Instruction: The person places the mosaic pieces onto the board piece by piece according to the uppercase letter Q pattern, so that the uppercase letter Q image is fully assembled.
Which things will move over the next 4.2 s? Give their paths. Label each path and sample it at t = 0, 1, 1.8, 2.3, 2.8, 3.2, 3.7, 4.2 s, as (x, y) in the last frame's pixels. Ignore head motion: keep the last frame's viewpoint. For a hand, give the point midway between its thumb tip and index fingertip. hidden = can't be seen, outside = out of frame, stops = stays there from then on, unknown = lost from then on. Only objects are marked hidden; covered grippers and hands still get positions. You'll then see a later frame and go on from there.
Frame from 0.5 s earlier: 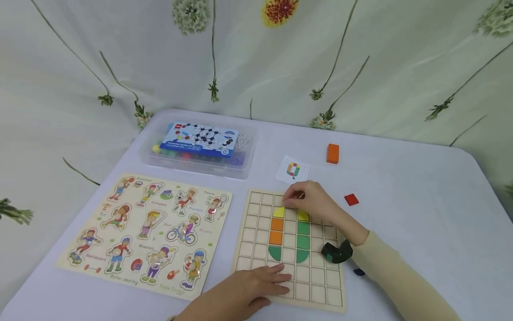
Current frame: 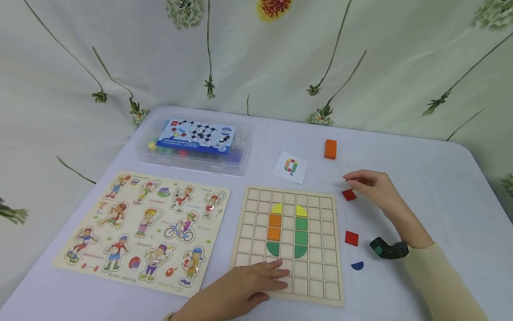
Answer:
red square mosaic tile: (350, 194) (350, 195) (295, 198) (289, 207) stops
right hand: (333, 181) (341, 193) (290, 195) (283, 203) (282, 204) (311, 189) (341, 233) (341, 238)

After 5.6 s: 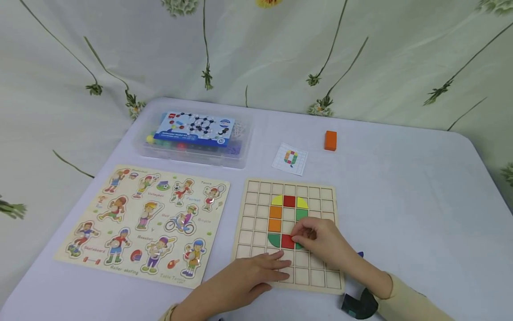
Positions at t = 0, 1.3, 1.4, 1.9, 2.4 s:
blue semicircle mosaic tile: (360, 254) (360, 254) (360, 254) (349, 242) (310, 253)
right hand: (282, 238) (350, 252) (348, 253) (338, 242) (298, 253)

